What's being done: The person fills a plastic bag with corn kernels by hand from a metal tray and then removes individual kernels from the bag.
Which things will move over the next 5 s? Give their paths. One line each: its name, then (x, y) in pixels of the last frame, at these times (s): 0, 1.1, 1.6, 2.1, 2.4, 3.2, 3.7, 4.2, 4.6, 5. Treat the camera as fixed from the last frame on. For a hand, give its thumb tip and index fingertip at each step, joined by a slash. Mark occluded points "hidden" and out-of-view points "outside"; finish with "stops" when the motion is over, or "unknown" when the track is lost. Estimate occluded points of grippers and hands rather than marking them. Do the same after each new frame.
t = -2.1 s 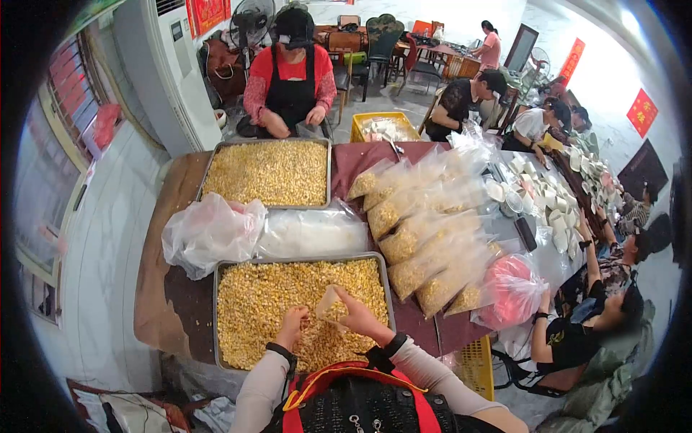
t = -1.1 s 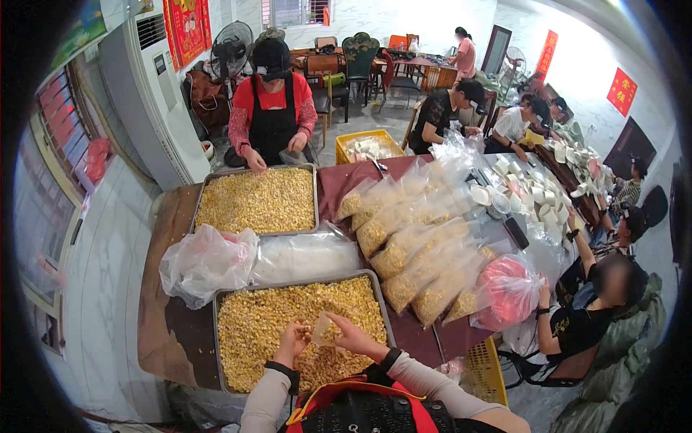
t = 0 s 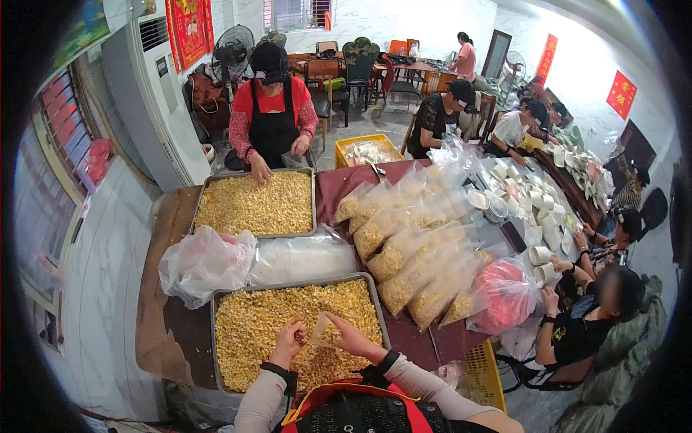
left hand: (298, 321)/(302, 318) (280, 336)/(278, 326) (314, 370)/(325, 360) (275, 327)/(282, 323) (311, 336)/(314, 323) (296, 337)/(296, 326) (292, 330)/(292, 315) (291, 357)/(292, 342) (300, 335)/(298, 323) (289, 336)/(294, 324)
right hand: (336, 342)/(326, 311) (350, 338)/(338, 311) (351, 338)/(339, 310) (354, 338)/(341, 311) (354, 339)/(342, 313) (351, 338)/(338, 315) (351, 337)/(339, 314) (355, 334)/(343, 312) (357, 333)/(343, 317) (355, 328)/(337, 317)

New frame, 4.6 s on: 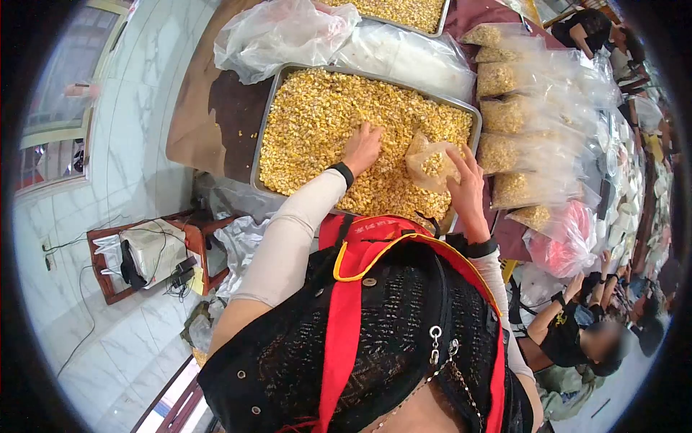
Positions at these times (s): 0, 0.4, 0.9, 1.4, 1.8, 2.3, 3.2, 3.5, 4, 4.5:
small clear plastic bag of corn kernels: (430, 163) (428, 164) (425, 163) (436, 165) (430, 166) (425, 157) (429, 161) (428, 159) (440, 149) (441, 155)
handful of yellow corn kernels: hidden hidden hidden hidden hidden (365, 164) (432, 134) hidden hidden hidden
left hand: (376, 146)/(381, 130) (362, 141)/(375, 129) (361, 145)/(366, 137) (373, 156)/(379, 149) (366, 141)/(363, 149) (369, 149)/(375, 147) (428, 106)/(439, 125) (421, 99)/(431, 120) (366, 146)/(363, 135) (418, 125)/(427, 111)
right hand: (453, 179)/(449, 152) (455, 173)/(443, 149) (451, 171)/(437, 138) (460, 174)/(452, 136) (450, 176)/(442, 141) (444, 175)/(443, 132) (436, 173)/(445, 134) (437, 174)/(443, 133) (451, 171)/(459, 131) (456, 179)/(462, 140)

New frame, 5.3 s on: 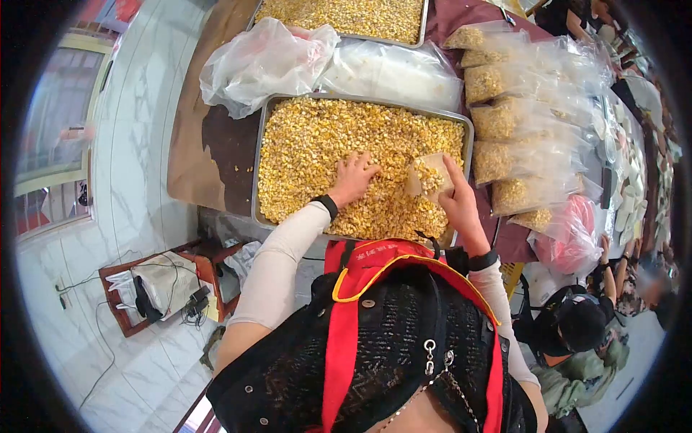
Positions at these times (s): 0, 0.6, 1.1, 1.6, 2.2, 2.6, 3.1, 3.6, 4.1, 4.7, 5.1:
small clear plastic bag of corn kernels: (428, 176) (432, 179) (419, 181) (423, 185) (422, 184) (421, 185) (421, 186) (417, 191) (416, 191) (423, 195) (417, 188)
handful of yellow corn kernels: hidden hidden hidden hidden hidden hidden hidden hidden (371, 169) (420, 181) (413, 180)
left hand: (365, 176)/(376, 163) (349, 159)/(363, 147) (372, 189)/(378, 170) (344, 156)/(349, 147) (360, 176)/(367, 168) (376, 188)/(381, 182) (347, 181)/(345, 179) (368, 174)/(368, 170) (362, 151)/(375, 155) (418, 152)/(419, 178) (343, 137)/(351, 148)
right hand: (446, 194)/(446, 155) (449, 200)/(448, 159) (440, 198)/(431, 158) (446, 203)/(439, 163) (431, 199)/(436, 160) (437, 203)/(435, 164) (431, 202)/(434, 164) (430, 203)/(431, 166) (422, 210)/(427, 168) stops

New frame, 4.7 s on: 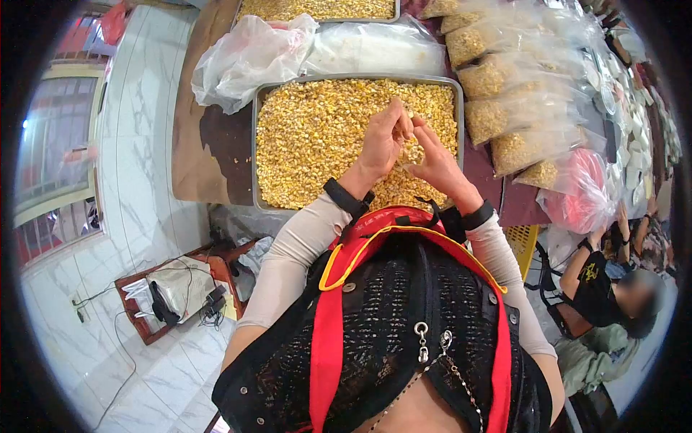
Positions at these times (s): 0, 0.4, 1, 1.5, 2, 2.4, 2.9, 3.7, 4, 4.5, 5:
handful of yellow corn kernels: (400, 131) (394, 132) (385, 133) (378, 134) (362, 141) (353, 145) (344, 149) hidden hidden hidden hidden
left hand: (393, 102)/(399, 128) (330, 111)/(339, 121) (362, 138)/(361, 139) (371, 113)/(382, 111) (386, 118)/(387, 117) (313, 149)/(312, 146) (343, 133)/(348, 134) (396, 117)/(405, 131) (363, 105)/(370, 117) (343, 129)/(339, 114) (360, 137)/(363, 130)

